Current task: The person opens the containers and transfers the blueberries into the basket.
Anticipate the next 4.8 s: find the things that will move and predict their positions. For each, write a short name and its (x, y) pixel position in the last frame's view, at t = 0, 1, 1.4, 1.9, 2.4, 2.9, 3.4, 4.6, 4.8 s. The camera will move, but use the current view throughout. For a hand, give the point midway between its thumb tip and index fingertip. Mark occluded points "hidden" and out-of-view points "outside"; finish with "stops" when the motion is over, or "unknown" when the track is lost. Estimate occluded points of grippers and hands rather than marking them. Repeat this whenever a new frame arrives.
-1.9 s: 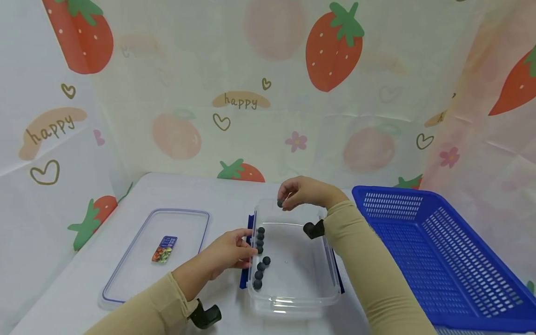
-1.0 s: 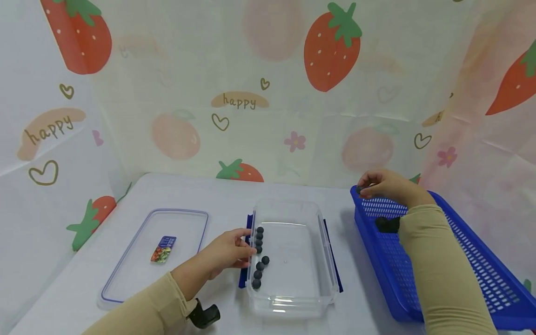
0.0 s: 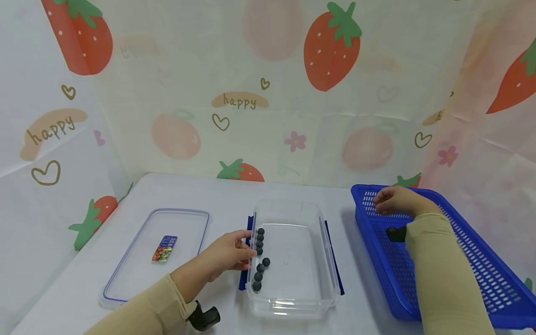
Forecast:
blueberry: (379, 207) (391, 220) stops
blueberry: (260, 232) (260, 232) (260, 232) (260, 232) (260, 232) (261, 228) (260, 225) (330, 183) (352, 186)
right hand: (365, 204) (293, 191) (267, 205) (261, 223) (260, 228) (259, 225) (258, 220) (323, 183) (344, 185)

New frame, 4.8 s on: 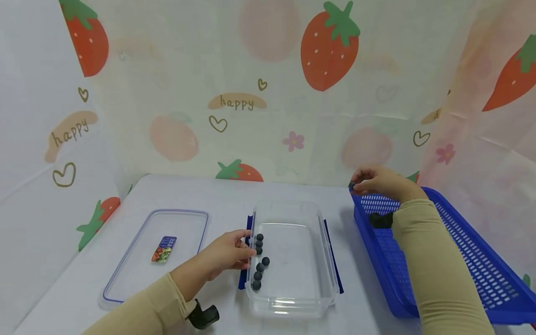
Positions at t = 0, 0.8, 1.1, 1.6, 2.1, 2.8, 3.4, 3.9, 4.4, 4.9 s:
blueberry: (352, 186) (368, 207) (370, 210) (372, 215) (375, 221) stops
blueberry: (260, 237) (260, 237) (260, 237) (260, 237) (260, 237) (260, 237) (261, 236) (260, 232) (271, 207) (319, 187)
right hand: (343, 186) (367, 200) (365, 198) (324, 187) (274, 204) (259, 227) (260, 230) (258, 226) (269, 205) (313, 187)

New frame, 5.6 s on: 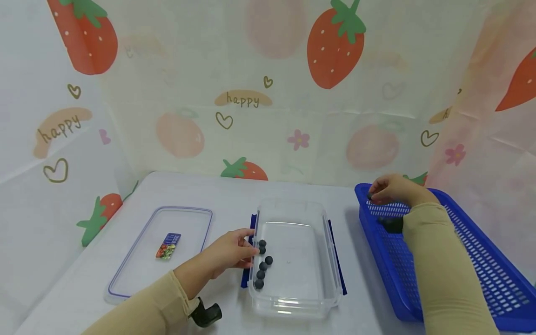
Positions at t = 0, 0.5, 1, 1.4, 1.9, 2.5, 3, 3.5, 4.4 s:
blueberry: (370, 195) hidden hidden hidden (378, 224) stops
blueberry: (262, 244) (262, 244) (262, 244) (262, 244) (262, 244) (262, 244) (263, 234) (262, 231) (305, 191)
right hand: (361, 195) (362, 195) (321, 185) (288, 199) (266, 221) (264, 235) (262, 231) (262, 225) (302, 190)

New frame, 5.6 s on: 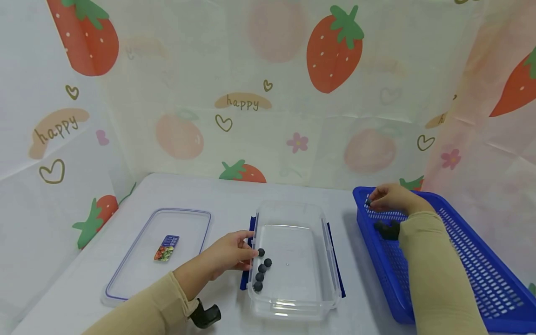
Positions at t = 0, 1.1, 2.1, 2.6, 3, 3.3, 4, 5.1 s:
blueberry: (260, 252) (260, 252) (260, 252) (260, 252) (261, 247) (260, 240) (274, 214) (367, 193)
right hand: (360, 201) (317, 193) (261, 235) (262, 243) (260, 242) (259, 236) (272, 213) (357, 193)

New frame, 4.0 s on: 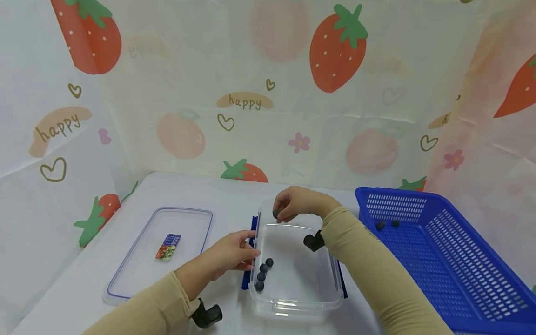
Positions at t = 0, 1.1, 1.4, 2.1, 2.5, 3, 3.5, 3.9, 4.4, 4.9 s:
blueberry: (276, 214) (369, 193) (376, 198) hidden hidden (392, 234) stops
blueberry: (269, 262) (269, 262) (269, 262) (269, 262) (269, 262) (269, 262) (269, 262) (269, 262) (262, 255) (262, 246)
right hand: (274, 213) (359, 194) (366, 198) (363, 197) (326, 193) (283, 213) (265, 237) (268, 249) (264, 250) (261, 243)

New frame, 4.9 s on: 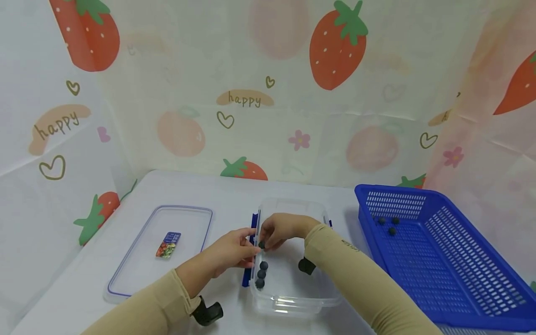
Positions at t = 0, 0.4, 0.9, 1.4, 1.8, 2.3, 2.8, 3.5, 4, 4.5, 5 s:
blueberry: (262, 244) (263, 236) (271, 216) (314, 190) (349, 189) (374, 195) hidden hidden hidden (384, 225) (384, 225)
right hand: (261, 240) (262, 232) (269, 214) (308, 191) (341, 189) (364, 195) (371, 198) (337, 187) (303, 196) (272, 222) (263, 248)

